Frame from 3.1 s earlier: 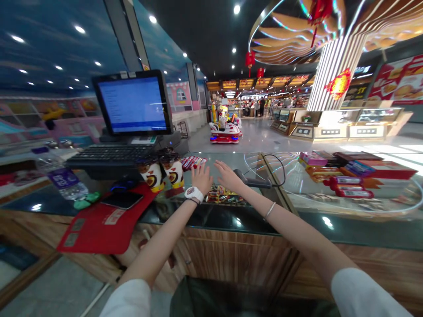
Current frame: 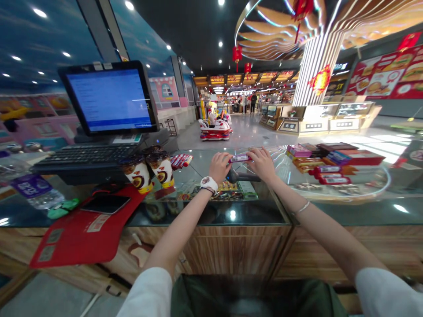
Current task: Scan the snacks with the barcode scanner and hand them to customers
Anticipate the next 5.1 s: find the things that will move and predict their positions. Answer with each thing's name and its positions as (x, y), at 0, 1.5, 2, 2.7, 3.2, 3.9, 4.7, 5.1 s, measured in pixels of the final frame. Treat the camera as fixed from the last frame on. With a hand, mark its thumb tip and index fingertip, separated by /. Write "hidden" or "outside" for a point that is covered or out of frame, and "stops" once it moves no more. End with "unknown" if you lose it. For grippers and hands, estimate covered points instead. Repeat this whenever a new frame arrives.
red candy tube: (239, 158) (230, 155) (229, 155) (218, 156) (218, 156) (220, 155) (247, 158) (278, 160)
black barcode scanner: (239, 177) (239, 177) (236, 175) (238, 163) (237, 164) (234, 174) stops
left hand: (231, 162)/(233, 156) (222, 160)/(223, 155) (222, 159)/(222, 154) (214, 160)/(214, 155) (213, 160)/(213, 156) (214, 160)/(214, 155) (237, 161)/(238, 155) (269, 163)/(270, 157)
right hand: (246, 160)/(245, 155) (250, 176)/(240, 167) (244, 183)/(238, 174) (240, 171)/(240, 167) (239, 172)/(240, 167) (240, 183)/(237, 174) (259, 169)/(257, 161) (289, 176)/(285, 166)

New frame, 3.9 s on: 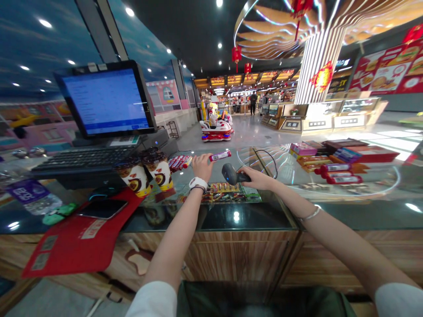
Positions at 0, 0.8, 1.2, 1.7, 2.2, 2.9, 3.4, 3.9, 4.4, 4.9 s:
red candy tube: (220, 156) (248, 158) (281, 160) (327, 169) (341, 172) (340, 172) (341, 172) (342, 180) stops
left hand: (214, 160)/(214, 156) (238, 161)/(239, 155) (272, 163)/(272, 156) (317, 173)/(320, 168) (336, 180)/(335, 168) (334, 182)/(332, 172) (332, 183)/(331, 170) (297, 178)/(300, 163) (231, 177)/(229, 165) (205, 179)/(202, 168)
right hand: (241, 184)/(238, 175) (261, 170)/(259, 160) (293, 176)/(289, 166) (335, 176)/(331, 167) (349, 179)/(343, 165) (343, 180)/(340, 167) (347, 180)/(346, 164) (314, 179)/(308, 160) (245, 179)/(239, 163) (207, 178)/(201, 166)

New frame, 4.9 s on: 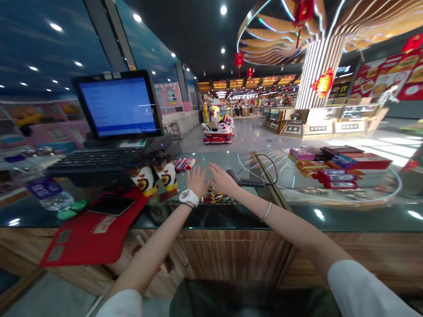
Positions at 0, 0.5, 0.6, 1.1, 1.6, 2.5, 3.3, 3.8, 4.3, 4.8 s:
yellow candy tube with red ends: (191, 164) (191, 164) (191, 164) (191, 164) (191, 164) (201, 156) (237, 157) (236, 161) (236, 160) (232, 158)
left hand: (208, 180)/(205, 170) (197, 176)/(192, 166) (195, 176)/(191, 167) (196, 176)/(191, 168) (194, 175)/(192, 170) (198, 166)/(199, 156) (233, 161)/(234, 154) (232, 164)/(233, 158) (229, 163)/(230, 159) (223, 162)/(224, 158)
right hand: (211, 179)/(205, 168) (204, 171)/(200, 162) (202, 170)/(199, 162) (198, 167)/(191, 161) (198, 168)/(193, 164) (207, 159)/(206, 155) (242, 161)/(240, 155) (242, 164)/(238, 158) (242, 166)/(238, 155) (243, 191)/(236, 172)

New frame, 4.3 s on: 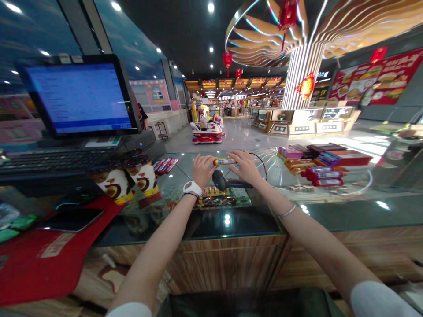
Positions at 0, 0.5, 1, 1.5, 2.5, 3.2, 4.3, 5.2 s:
yellow candy tube with red ends: (224, 161) (220, 159) (218, 159) (215, 160) (214, 165) (217, 163) (287, 162) (342, 182)
black barcode scanner: (226, 181) (226, 181) (225, 182) (229, 171) (232, 169) (227, 181) (226, 178) (226, 178)
left hand: (217, 165)/(217, 160) (211, 164)/(211, 159) (210, 164)/(210, 159) (207, 165)/(207, 161) (209, 170)/(209, 165) (210, 168)/(210, 165) (275, 168)/(274, 160) (333, 188)/(331, 180)
right hand: (230, 167)/(225, 156) (232, 195)/(224, 174) (230, 192)/(227, 181) (234, 181)/(232, 175) (236, 177)/(236, 172) (234, 190)/(227, 181) (293, 178)/(290, 167) (345, 192)/(338, 180)

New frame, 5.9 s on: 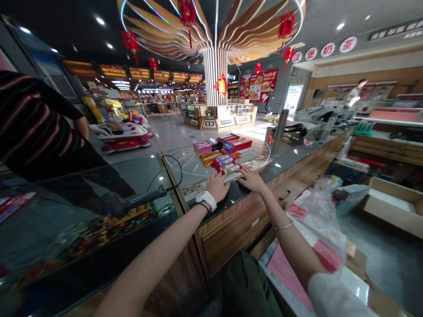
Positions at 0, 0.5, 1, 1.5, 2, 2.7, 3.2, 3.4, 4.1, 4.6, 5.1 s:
white and yellow snack cup with dark lid: outside outside outside outside outside outside outside outside (41, 199) (106, 188) (109, 184)
left hand: (228, 183)/(228, 174) (227, 182)/(226, 174) (220, 187)/(220, 173) (150, 207)/(150, 190) outside outside outside outside (52, 218)/(22, 195) (97, 204)/(95, 186) (87, 205)/(79, 189)
right hand: (238, 179)/(235, 172) (238, 179)/(235, 171) (236, 179)/(233, 166) (169, 205)/(157, 187) (41, 278)/(5, 267) outside outside outside (106, 196)/(78, 172) (119, 200)/(116, 168) (124, 192)/(132, 156)

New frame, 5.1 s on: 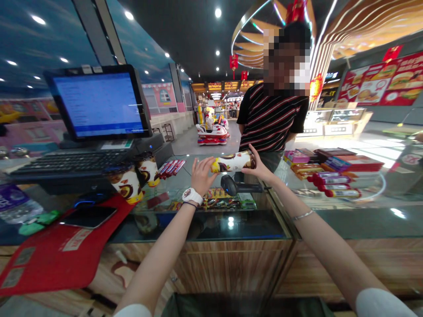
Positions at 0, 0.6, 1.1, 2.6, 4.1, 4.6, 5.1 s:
black barcode scanner: (235, 186) (235, 186) (235, 186) (234, 186) (238, 168) (234, 185) (236, 185)
white and yellow snack cup with dark lid: (234, 162) (236, 165) (235, 164) (217, 168) (217, 167) (222, 161) (238, 159)
left hand: (218, 171)/(217, 160) (219, 175)/(220, 163) (220, 171)/(219, 161) (210, 177)/(207, 168) (213, 177)/(209, 170) (214, 173)/(209, 163) (230, 172)/(222, 163)
right hand: (241, 171)/(246, 145) (245, 168)/(244, 159) (242, 174)/(248, 149) (242, 194)/(235, 185) (242, 177)/(242, 176) (239, 195)/(235, 183) (244, 168)/(245, 166)

